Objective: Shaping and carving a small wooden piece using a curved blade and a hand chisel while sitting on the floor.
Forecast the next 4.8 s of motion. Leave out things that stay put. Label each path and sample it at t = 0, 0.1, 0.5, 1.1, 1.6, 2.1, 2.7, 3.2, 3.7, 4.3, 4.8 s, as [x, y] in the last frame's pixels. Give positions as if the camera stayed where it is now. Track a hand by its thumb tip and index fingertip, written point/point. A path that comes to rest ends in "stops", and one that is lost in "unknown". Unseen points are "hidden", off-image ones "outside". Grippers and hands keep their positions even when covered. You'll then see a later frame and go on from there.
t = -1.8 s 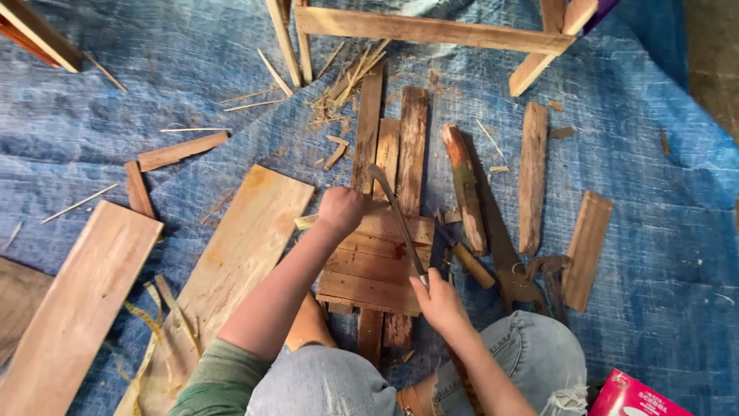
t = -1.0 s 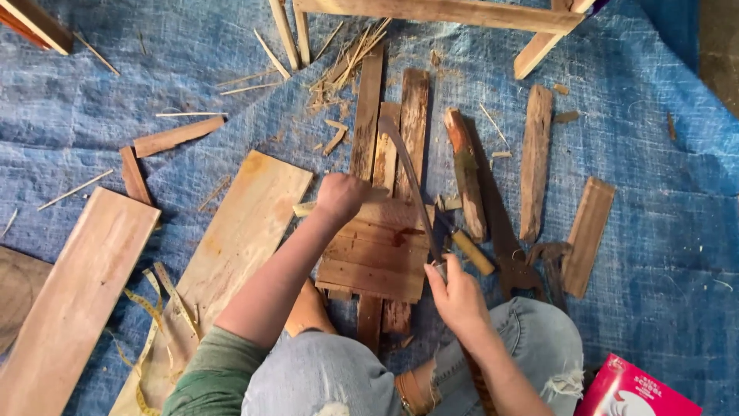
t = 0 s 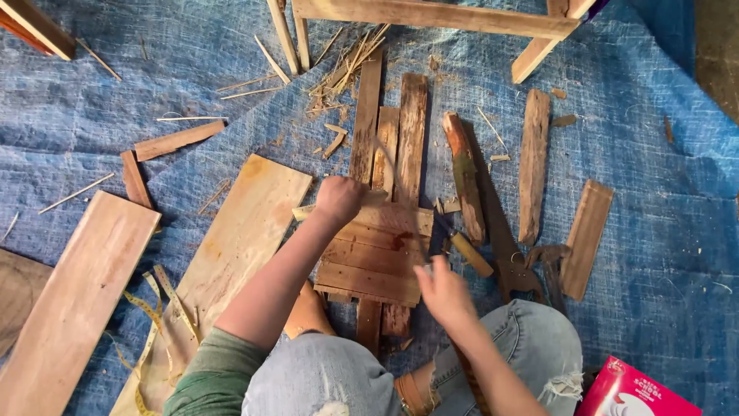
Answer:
left hand: [355, 206]/[353, 201] [359, 205]/[356, 203] [368, 192]/[373, 181] [338, 207]/[342, 190] [337, 215]/[345, 202] [338, 206]/[344, 194] [344, 212]/[349, 193] [343, 204]/[351, 201] [350, 202]/[358, 199] [350, 215]/[356, 203] [347, 221]/[349, 212]
right hand: [418, 269]/[431, 264] [411, 274]/[424, 269] [412, 268]/[425, 262] [406, 267]/[408, 274] [416, 266]/[415, 273] [408, 271]/[418, 267] [407, 269]/[414, 269] [420, 270]/[432, 260] [420, 274]/[431, 261] [410, 275]/[423, 272] [422, 276]/[425, 278]

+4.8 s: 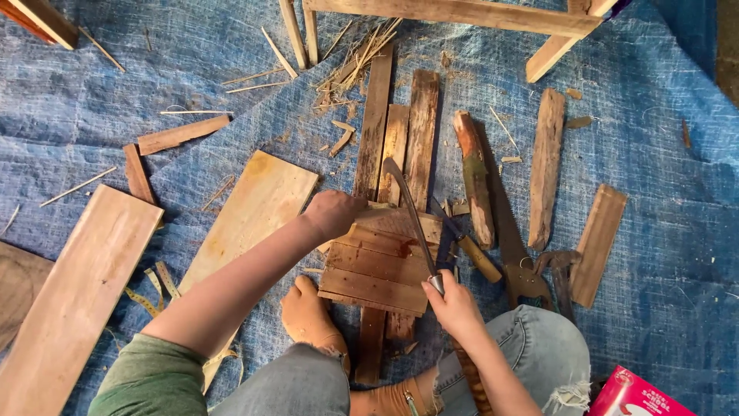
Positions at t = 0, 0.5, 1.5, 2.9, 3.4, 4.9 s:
curved billhook with wooden handle: [434, 275] [435, 277] [481, 271] [439, 263] [438, 261] [445, 260]
pale carved wooden piece: [368, 213] [368, 212] [335, 241] [366, 185] stops
small slatted wooden stool: [380, 259] [380, 259] [382, 249] [382, 239] stops
left hand: [352, 221]/[354, 212] [351, 222]/[356, 215] [334, 240]/[331, 236] [359, 187]/[364, 181] [361, 186]/[369, 181] [370, 187]/[374, 183]
right hand: [428, 284]/[431, 285] [422, 281]/[425, 278] [406, 278]/[430, 259] [437, 287]/[440, 288] [437, 286]/[438, 280] [442, 288]/[448, 278]

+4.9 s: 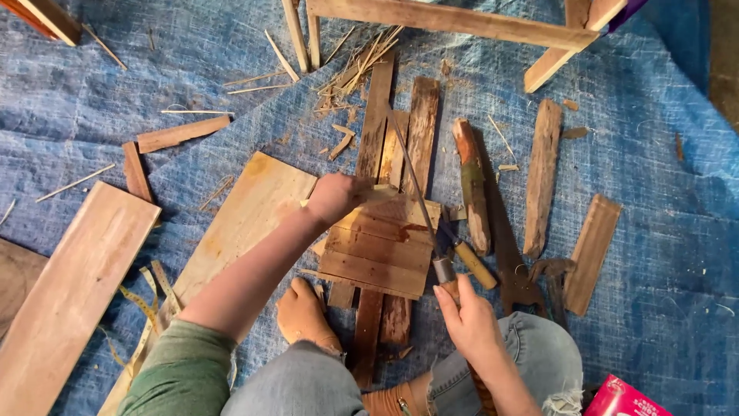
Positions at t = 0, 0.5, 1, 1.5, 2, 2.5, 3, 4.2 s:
left hand: [369, 194]/[372, 190] [367, 197]/[364, 196] [366, 199]/[361, 194] [349, 209]/[345, 197] [347, 208]/[344, 200] stops
right hand: [439, 294]/[445, 284] [442, 296]/[447, 293] [429, 290]/[437, 291] [433, 289]/[435, 294] [431, 290]/[437, 293] [431, 292]/[437, 299] [432, 289]/[438, 297] [429, 292]/[431, 298]

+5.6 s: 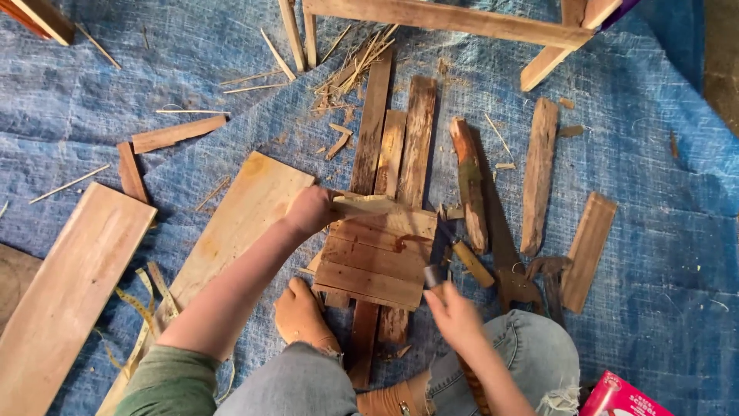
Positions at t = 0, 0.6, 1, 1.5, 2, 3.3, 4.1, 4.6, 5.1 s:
curved billhook with wooden handle: [432, 273] [444, 273] [427, 276] [451, 278] [434, 250] [439, 280] [427, 282] [434, 282] [440, 280]
pale carved wooden piece: [357, 206] [354, 208] [355, 209] [338, 210] [333, 209] [362, 215] stops
left hand: [340, 214]/[337, 207] [337, 217]/[339, 207] [338, 218]/[338, 210] [334, 224]/[331, 228] [333, 225]/[323, 219] [357, 222]/[354, 212] [361, 217]/[364, 216] [362, 216]/[357, 214] [370, 215]/[385, 212]
right hand: [429, 296]/[438, 302] [441, 300]/[448, 297] [427, 298]/[427, 305] [447, 306]/[443, 307] [430, 275]/[427, 268] [438, 296]/[435, 290] [424, 295]/[422, 298] [432, 296]/[431, 291] [435, 295]/[437, 292]

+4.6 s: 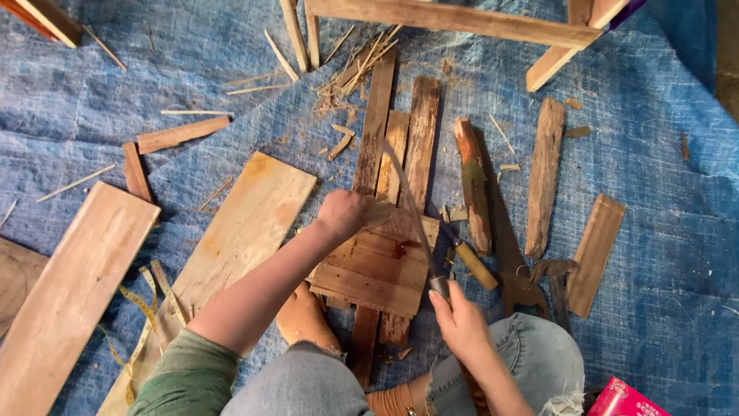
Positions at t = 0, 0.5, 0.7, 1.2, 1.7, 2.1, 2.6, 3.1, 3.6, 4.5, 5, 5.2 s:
curved billhook with wooden handle: [438, 282] [444, 280] [430, 280] [437, 280] [431, 281] [433, 282] [419, 294] [415, 295] [446, 288] [438, 292] stops
pale carved wooden piece: [369, 214] [371, 215] [374, 216] [372, 219] [374, 220] [373, 217] [373, 221] [370, 221] [364, 221] [379, 238] [391, 235] [403, 230]
left hand: [366, 215]/[361, 213] [373, 214]/[389, 211] [378, 219]/[390, 210] [388, 221]/[370, 222] [389, 222]/[371, 225] [386, 217]/[372, 220] [361, 224]/[364, 217] [352, 227]/[359, 209] [334, 217]/[337, 212] [332, 220]/[355, 223] [309, 203]/[353, 204] [333, 212]/[364, 217]
right hand: [435, 297]/[434, 292] [439, 296]/[440, 293] [427, 295]/[430, 296] [434, 294]/[436, 293] [427, 294]/[429, 297] [428, 296]/[435, 298] [413, 309]/[421, 307] [409, 312]/[418, 311] [440, 306]/[452, 298] [406, 267]/[417, 251] [410, 265]/[410, 262] [411, 263]/[413, 258]

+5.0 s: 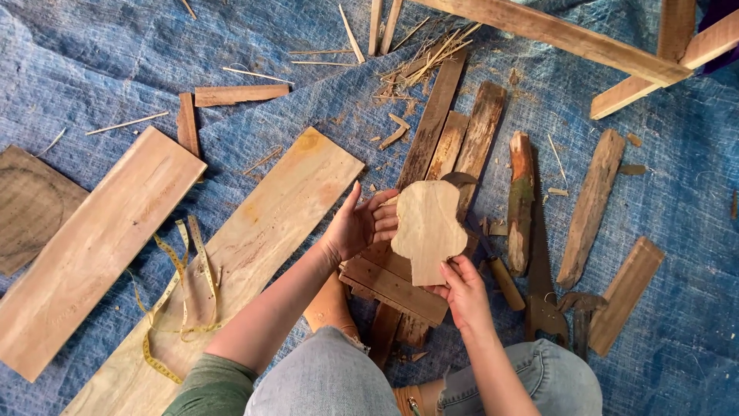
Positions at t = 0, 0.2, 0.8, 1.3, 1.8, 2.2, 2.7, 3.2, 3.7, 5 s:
curved billhook with wooden handle: [465, 297] [465, 297] [465, 297] [470, 289] [468, 289] [482, 293] [445, 286] [448, 286] [447, 284] [446, 280]
pale carved wooden piece: [428, 230] [441, 226] [436, 226] [405, 213] [398, 219] [406, 222] [409, 215] [407, 215] [407, 212] [406, 218]
left hand: [356, 181]/[397, 191] [377, 196]/[405, 207] [412, 251]/[408, 242] [375, 225]/[376, 224] [367, 217]/[373, 214] [383, 224]/[387, 213] [387, 219]/[393, 205] [387, 217]/[392, 205] [390, 214]/[396, 205] [390, 229]/[396, 213]
right hand: [442, 264]/[442, 261] [443, 262]/[446, 257] [429, 261]/[434, 251] [459, 290]/[472, 271] [456, 297]/[471, 277] [475, 294]/[467, 306] [447, 285]/[429, 293] [451, 281]/[434, 293] stops

